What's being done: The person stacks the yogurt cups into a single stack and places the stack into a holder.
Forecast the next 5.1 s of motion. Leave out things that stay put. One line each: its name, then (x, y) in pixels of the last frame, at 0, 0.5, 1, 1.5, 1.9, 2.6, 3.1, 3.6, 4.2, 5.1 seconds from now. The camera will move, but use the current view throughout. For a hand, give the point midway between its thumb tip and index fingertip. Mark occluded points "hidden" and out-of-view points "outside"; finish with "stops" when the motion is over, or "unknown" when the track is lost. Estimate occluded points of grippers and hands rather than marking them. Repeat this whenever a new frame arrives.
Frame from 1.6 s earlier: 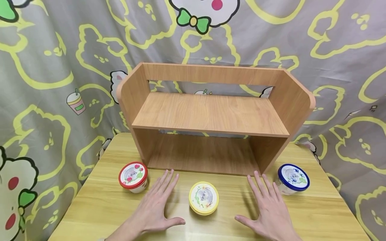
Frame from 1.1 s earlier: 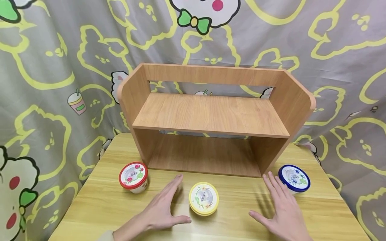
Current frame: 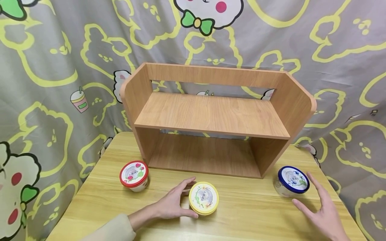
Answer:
yogurt cup with blue lid: (292, 182) (292, 182) (292, 182) (292, 182) (292, 182) (292, 182) (293, 183) (284, 182) (268, 181) (235, 183)
right hand: (304, 188) (313, 187) (306, 186) (301, 185) (301, 185) (300, 185) (303, 185) (294, 185) (276, 183) (241, 185)

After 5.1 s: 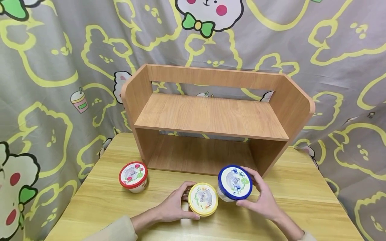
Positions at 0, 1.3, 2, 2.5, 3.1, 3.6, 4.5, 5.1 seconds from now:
yogurt cup with yellow lid: (203, 199) (201, 209) stops
yogurt cup with blue lid: (235, 184) (209, 189) (206, 190) stops
left hand: (199, 202) (199, 202) (199, 202) (199, 202) (198, 203) (198, 203) (198, 202) (184, 195)
right hand: (240, 186) (215, 191) (212, 191) (213, 191) (220, 196) (218, 200) (211, 204) (211, 203)

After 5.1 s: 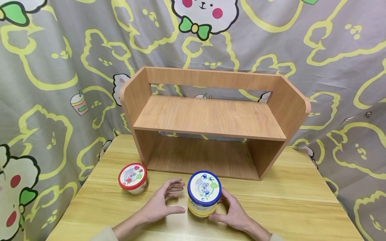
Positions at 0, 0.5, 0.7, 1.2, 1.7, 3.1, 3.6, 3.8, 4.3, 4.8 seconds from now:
yogurt cup with red lid: (134, 179) (134, 179) (134, 179) (134, 179) (134, 179) (133, 178) (135, 178) (136, 177) (141, 173) (153, 170)
left hand: (183, 195) (162, 191) (151, 184) (123, 170) (121, 177) (126, 180) (127, 179) (128, 178) (133, 175) (143, 171)

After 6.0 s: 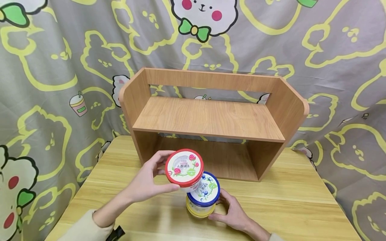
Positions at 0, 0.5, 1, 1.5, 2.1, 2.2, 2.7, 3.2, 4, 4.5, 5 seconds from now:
yogurt cup with red lid: (185, 171) (198, 175) (203, 177) stops
left hand: (178, 170) (190, 174) (196, 176) (198, 176) (198, 176) (198, 176) (198, 174) (189, 175) (189, 195) (192, 203) (196, 204)

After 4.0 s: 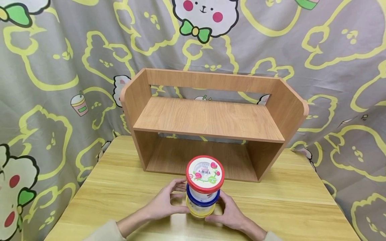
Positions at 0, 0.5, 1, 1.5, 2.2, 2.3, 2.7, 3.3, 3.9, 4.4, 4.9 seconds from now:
left hand: (189, 195) (192, 203) (196, 204) stops
right hand: (206, 206) (206, 206) (205, 205) (206, 206) (229, 198) (231, 197) (240, 195) (256, 189) (269, 184) (274, 179) (271, 174)

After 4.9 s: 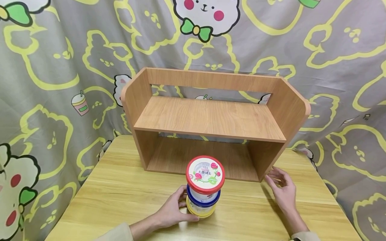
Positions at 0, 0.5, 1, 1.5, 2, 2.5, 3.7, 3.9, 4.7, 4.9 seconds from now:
yogurt cup with yellow lid: (201, 212) (201, 211) (201, 211) (200, 209) (197, 204) (194, 194) (198, 172) (199, 166) (198, 139) (197, 134)
yogurt cup with blue lid: (203, 202) (203, 202) (203, 202) (202, 200) (198, 194) (193, 182) (200, 158) (201, 152) (199, 114) (199, 109)
yogurt cup with red lid: (205, 177) (205, 177) (205, 177) (204, 176) (198, 169) (190, 156) (202, 125) (203, 117) (198, 72) (199, 66)
left hand: (197, 203) (197, 203) (197, 202) (196, 201) (193, 195) (189, 186) (193, 166) (194, 160) (192, 128) (191, 123)

